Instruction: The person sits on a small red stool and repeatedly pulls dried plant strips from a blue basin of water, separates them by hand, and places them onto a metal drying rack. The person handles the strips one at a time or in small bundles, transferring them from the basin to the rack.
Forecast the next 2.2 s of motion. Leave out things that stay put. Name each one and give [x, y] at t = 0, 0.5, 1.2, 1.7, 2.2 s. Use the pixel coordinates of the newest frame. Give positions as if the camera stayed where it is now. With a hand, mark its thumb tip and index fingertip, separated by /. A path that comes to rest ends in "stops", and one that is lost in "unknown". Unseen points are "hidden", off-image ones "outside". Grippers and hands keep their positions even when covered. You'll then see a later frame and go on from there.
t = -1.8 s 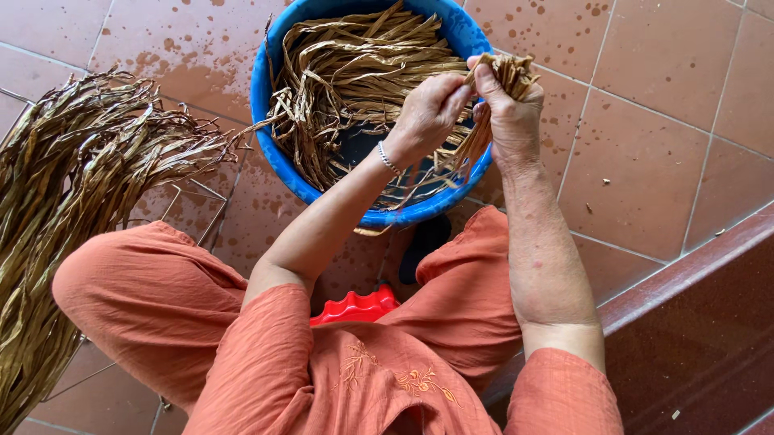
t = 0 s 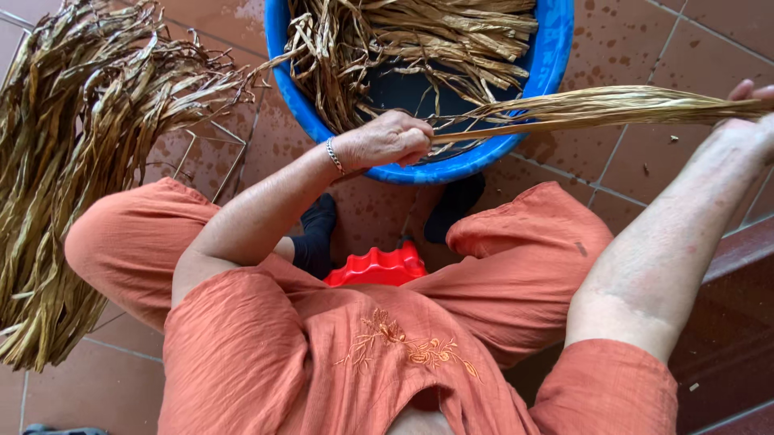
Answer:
thick bundle of dried plant strips: [599, 108] [567, 115] [606, 97] [601, 93] [486, 37]
left hand: [422, 138]/[414, 154] [378, 120]/[366, 135] [490, 159]/[502, 61] [434, 94]/[441, 88] [421, 54]/[414, 32]

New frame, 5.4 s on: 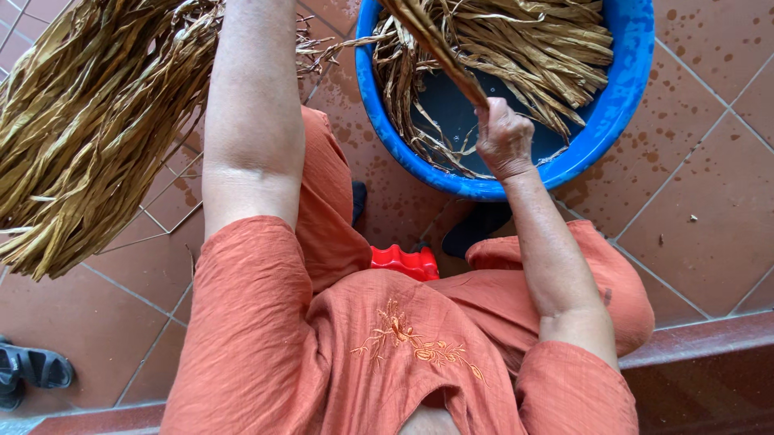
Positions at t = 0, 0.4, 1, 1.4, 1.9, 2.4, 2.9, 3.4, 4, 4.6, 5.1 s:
thick bundle of dried plant strips: [417, 24] [444, 27] outside outside [75, 0] [61, 83] [92, 73] hidden hidden hidden hidden
thin bundle of dried plant strips: hidden hidden hidden hidden hidden hidden hidden hidden hidden [536, 95] [604, 103]
right hand: [478, 101]/[484, 101] [495, 85]/[503, 89] [536, 60]/[538, 72] outside outside [491, 14]/[495, 7] [499, 44]/[506, 34] [530, 93]/[537, 87] [615, 114]/[623, 110] [621, 131]/[621, 130] [660, 74]/[648, 77]

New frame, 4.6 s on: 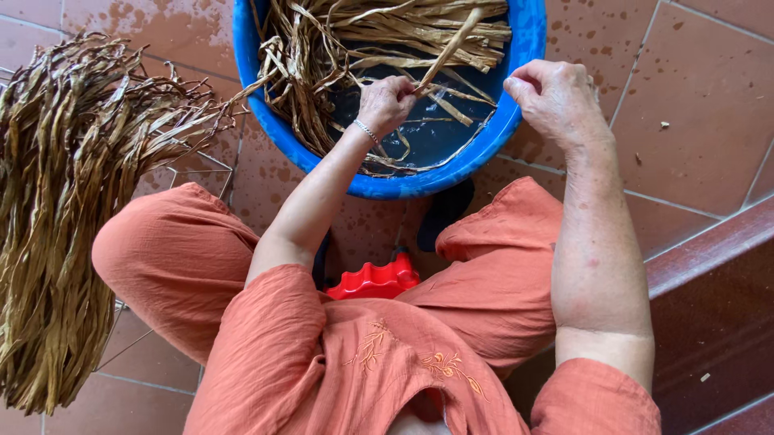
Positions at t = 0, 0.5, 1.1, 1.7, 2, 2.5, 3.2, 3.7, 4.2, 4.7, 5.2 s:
thin bundle of dried plant strips: [433, 70] [475, 64] [555, 34] [546, 123] [532, 129] [500, 125] [503, 154] [506, 126] [536, 120] [522, 112] [495, 126]
left hand: [420, 95]/[416, 92] [459, 98]/[459, 67] [546, 52]/[534, 56] [494, 149]/[488, 147] [447, 155]/[445, 153] [359, 139]/[359, 135] [489, 94]/[496, 82] [533, 58]/[540, 60] [488, 133]/[490, 135] [387, 133]/[388, 136] [394, 104]/[398, 87]
right hand: [510, 81]/[514, 79] [510, 17]/[504, 22] outside/[578, 3] outside/[752, 26] outside/[762, 45] [679, 51]/[650, 53] [592, 49]/[577, 61] [555, 31]/[535, 36] [744, 21]/[715, 26] [762, 23]/[729, 30] [576, 41]/[555, 43]

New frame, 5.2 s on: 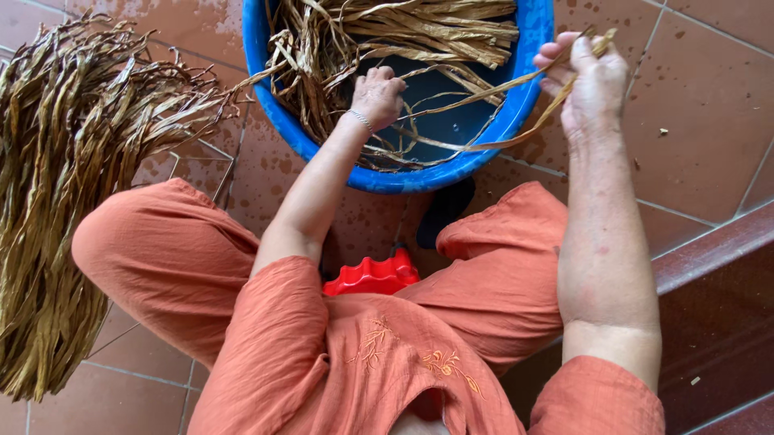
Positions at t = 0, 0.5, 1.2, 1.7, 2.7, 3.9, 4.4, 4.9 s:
thin bundle of dried plant strips: [502, 121] [508, 135] [501, 111] [516, 105] [512, 113] [542, 107] [542, 118] [497, 133]
left hand: [400, 97]/[404, 81] [429, 108]/[429, 108] [458, 66]/[475, 57] [469, 61]/[478, 50] [479, 48]/[487, 53] [430, 126]/[423, 137] [384, 130]/[380, 144] [363, 132]/[360, 127]
right hand: [586, 38]/[565, 39] [573, 43]/[557, 54] outside [528, 11]/[530, 8] [503, 24]/[493, 18] outside outside [588, 41]/[566, 50]

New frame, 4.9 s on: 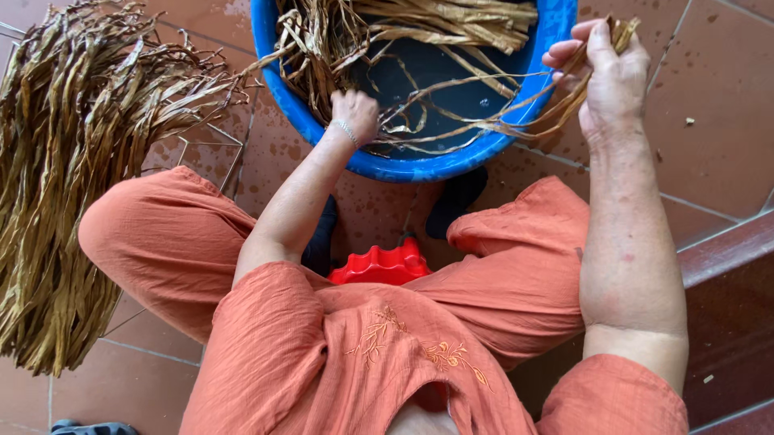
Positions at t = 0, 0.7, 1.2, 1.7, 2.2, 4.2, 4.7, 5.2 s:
thin bundle of dried plant strips: [514, 118] [539, 109] [512, 127] [524, 105] [527, 98] [542, 74] [545, 81] [528, 96]
left hand: [374, 117]/[371, 112] [418, 63]/[414, 76] outside [455, 52]/[459, 83] [503, 20]/[504, 20] [436, 145]/[440, 142] [463, 139]/[464, 138] [454, 69]/[467, 63]
right hand: [618, 18]/[592, 29] outside/[662, 23] [545, 9]/[512, 30] outside/[542, 1] [516, 9]/[516, 7] [743, 10]/[712, 26] outside/[680, 12] outside

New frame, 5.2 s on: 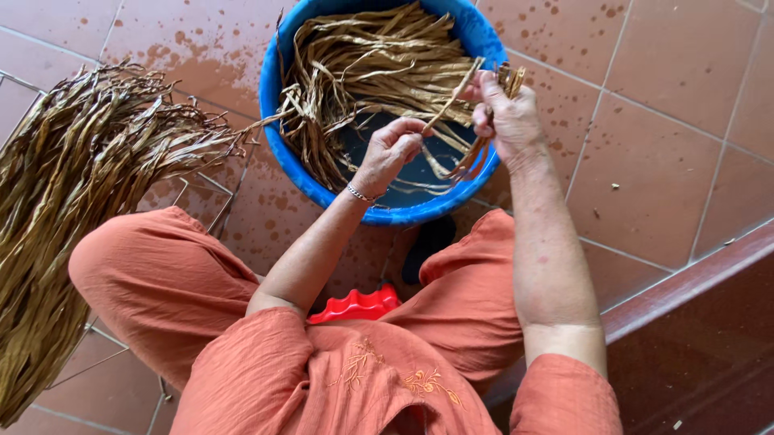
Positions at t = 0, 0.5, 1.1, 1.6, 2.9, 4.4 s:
thin bundle of dried plant strips: [475, 155] [466, 144] [484, 139] [512, 146] [479, 173] [514, 133]
left hand: [419, 135]/[429, 132] [457, 104]/[468, 100] [446, 159]/[451, 163] [365, 164]/[367, 172] [417, 121]/[414, 122] [494, 147]/[494, 151]
right hand: [490, 74]/[476, 79] [467, 80]/[458, 87] [592, 62]/[573, 64] [700, 95]/[678, 94] [498, 97]/[487, 111] [614, 62]/[598, 64]

